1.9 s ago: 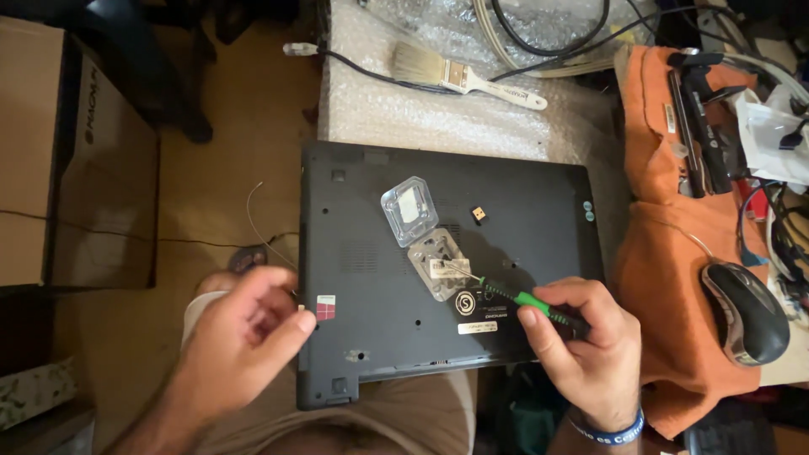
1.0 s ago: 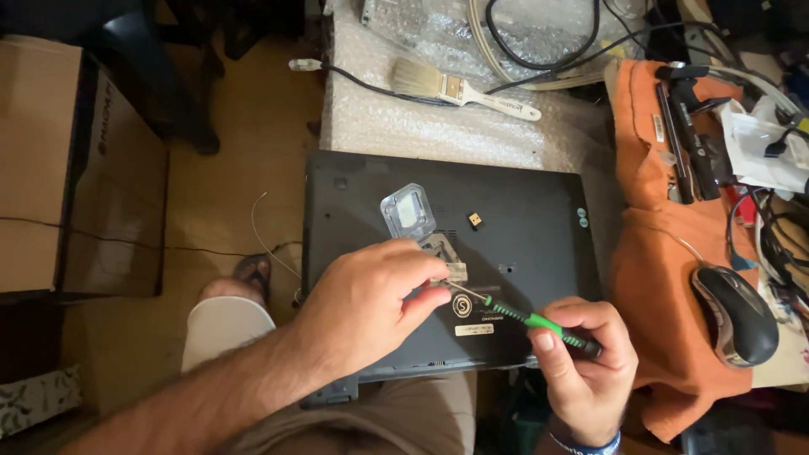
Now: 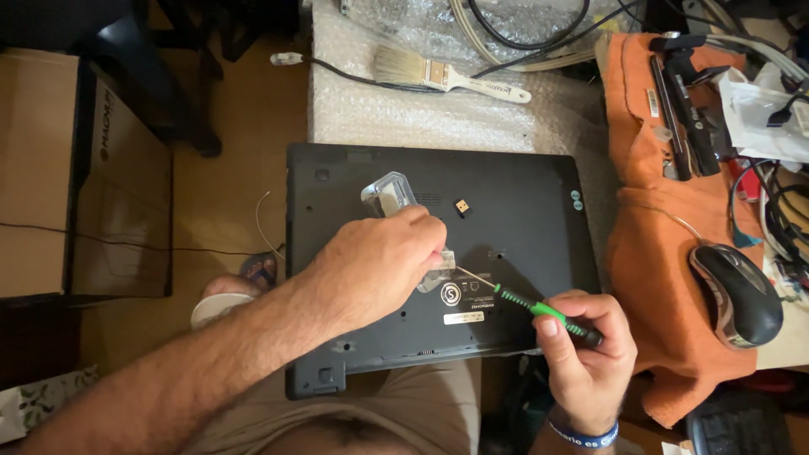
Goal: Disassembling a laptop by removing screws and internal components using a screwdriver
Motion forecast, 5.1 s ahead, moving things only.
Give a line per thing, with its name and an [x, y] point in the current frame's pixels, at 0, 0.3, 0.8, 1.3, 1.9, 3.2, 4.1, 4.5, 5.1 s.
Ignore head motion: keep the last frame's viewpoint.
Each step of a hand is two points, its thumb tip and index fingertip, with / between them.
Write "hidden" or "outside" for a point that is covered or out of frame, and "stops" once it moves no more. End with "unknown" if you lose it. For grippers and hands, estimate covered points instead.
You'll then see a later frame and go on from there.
green and black screwdriver: [544, 311] [546, 312] [517, 370] [481, 375] [455, 372] [364, 192] [324, 166] [318, 167] [317, 178]
left hand: [439, 258]/[420, 257] [422, 250]/[419, 256] [370, 321]/[364, 328] [329, 340]/[324, 342] [300, 351]/[299, 344] [300, 234]/[303, 216] [309, 232]/[321, 224] [309, 232]/[324, 223] [312, 234]/[321, 231]
right hand: [544, 319]/[554, 313] [545, 321]/[558, 315] [528, 378]/[536, 358] [485, 399]/[483, 362] [455, 392]/[457, 363] [361, 201]/[375, 183] [285, 198]/[346, 160] [271, 192]/[338, 170] [299, 192]/[335, 165]

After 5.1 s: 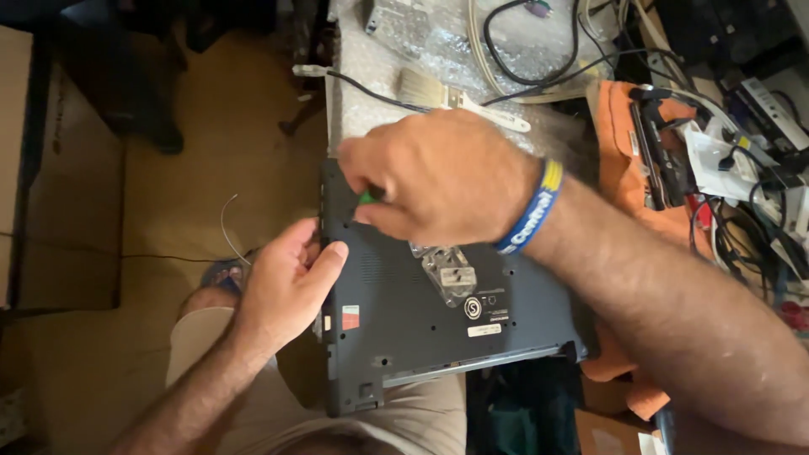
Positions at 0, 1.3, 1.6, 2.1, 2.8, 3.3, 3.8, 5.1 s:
green and black screwdriver: [369, 196] [371, 194] [376, 189] [536, 292] [539, 318] [564, 356] [566, 378] [600, 249]
left hand: [341, 247]/[347, 245] [339, 246]/[347, 247] [337, 246]/[341, 250] [338, 223]/[303, 244] [382, 255]/[384, 240] [476, 326]/[473, 320] [466, 333]/[465, 341] [324, 226]/[329, 207]
right hand: [351, 209]/[386, 184] [354, 212]/[389, 183] [348, 203]/[401, 186] [519, 303]/[535, 282] [521, 326]/[537, 313] [560, 364]/[567, 350] [557, 384]/[564, 370] [599, 264]/[612, 230]

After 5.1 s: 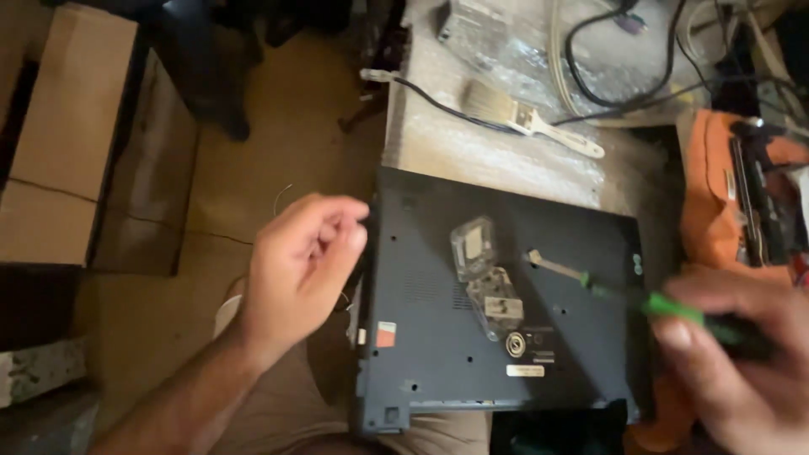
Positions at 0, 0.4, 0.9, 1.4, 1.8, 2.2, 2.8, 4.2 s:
green and black screwdriver: [670, 308] [472, 170] [440, 167] [427, 139] [408, 135] [404, 137] [412, 144] [414, 143]
left hand: [367, 242]/[375, 223] [369, 211]/[378, 203] stops
right hand: [668, 326]/[687, 289] [470, 178]/[480, 165] [430, 174]/[441, 160] [386, 154]/[434, 132] [368, 147]/[434, 134] [363, 143]/[430, 136] [378, 157]/[422, 135] [378, 153]/[435, 133]

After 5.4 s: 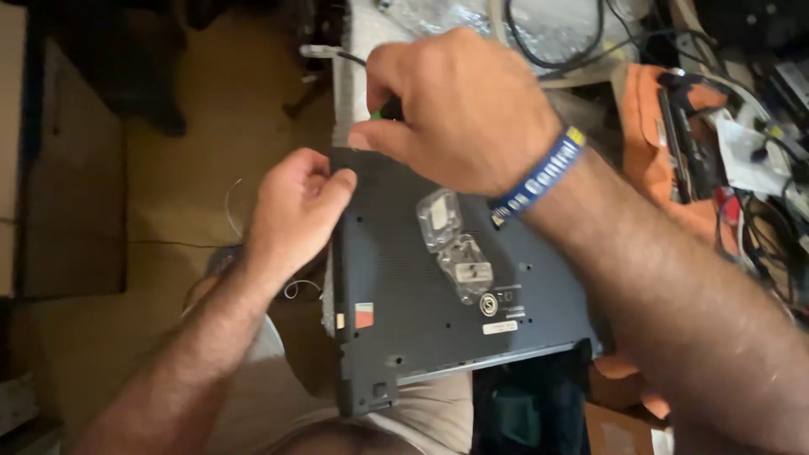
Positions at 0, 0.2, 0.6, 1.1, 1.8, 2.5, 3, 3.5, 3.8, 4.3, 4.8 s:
green and black screwdriver: [382, 114] [558, 189] [553, 301] [569, 305] [584, 327] [573, 352] [593, 219] [512, 148] [510, 146] [505, 141] [490, 123]
left hand: [347, 178]/[341, 183] [343, 160]/[329, 190] [336, 165]/[321, 188] [368, 191]/[370, 178] [479, 304]/[482, 301] [459, 303]/[441, 323] [442, 247]/[429, 188] [321, 209]/[309, 178] [322, 217]/[312, 188] [327, 219]/[317, 193] [398, 237]/[396, 219]
right hand: [368, 140]/[411, 114] [511, 211]/[541, 186] [543, 301]/[559, 293] [550, 308]/[567, 302] [586, 335]/[586, 323] [556, 365]/[575, 344] [585, 226]/[598, 214] [504, 154]/[516, 145] [499, 152]/[513, 141] [493, 147]/[507, 133] [474, 131]/[488, 119]

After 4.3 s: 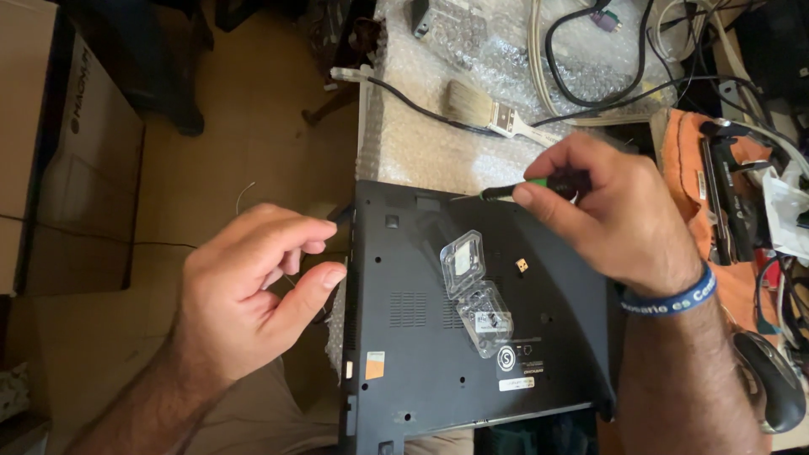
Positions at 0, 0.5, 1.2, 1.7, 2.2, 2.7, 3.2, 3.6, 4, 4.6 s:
green and black screwdriver: [536, 186] [522, 165] [494, 152] [481, 162] [481, 170] [489, 163] [483, 162] [483, 168] [483, 168] [492, 166]
clear plastic hinged screw case: [474, 289] [474, 289] [450, 254] [443, 248] [436, 249] [464, 287] [472, 301] stops
left hand: [338, 262]/[330, 233] [416, 292]/[415, 272] [449, 323]/[469, 340] [441, 332]/[473, 331] [439, 336]/[472, 320] [475, 348]/[501, 358] [446, 420]/[445, 424] [455, 418]/[408, 413] [419, 386]/[399, 394] [431, 411]/[391, 425]
right hand: [523, 191]/[539, 177] [504, 173]/[520, 161] [468, 157]/[503, 150] [466, 156]/[506, 147] [467, 163]/[513, 158] [463, 177]/[498, 154] [464, 173]/[499, 155] [462, 182]/[499, 162] [467, 185]/[496, 160] [476, 174]/[512, 163]

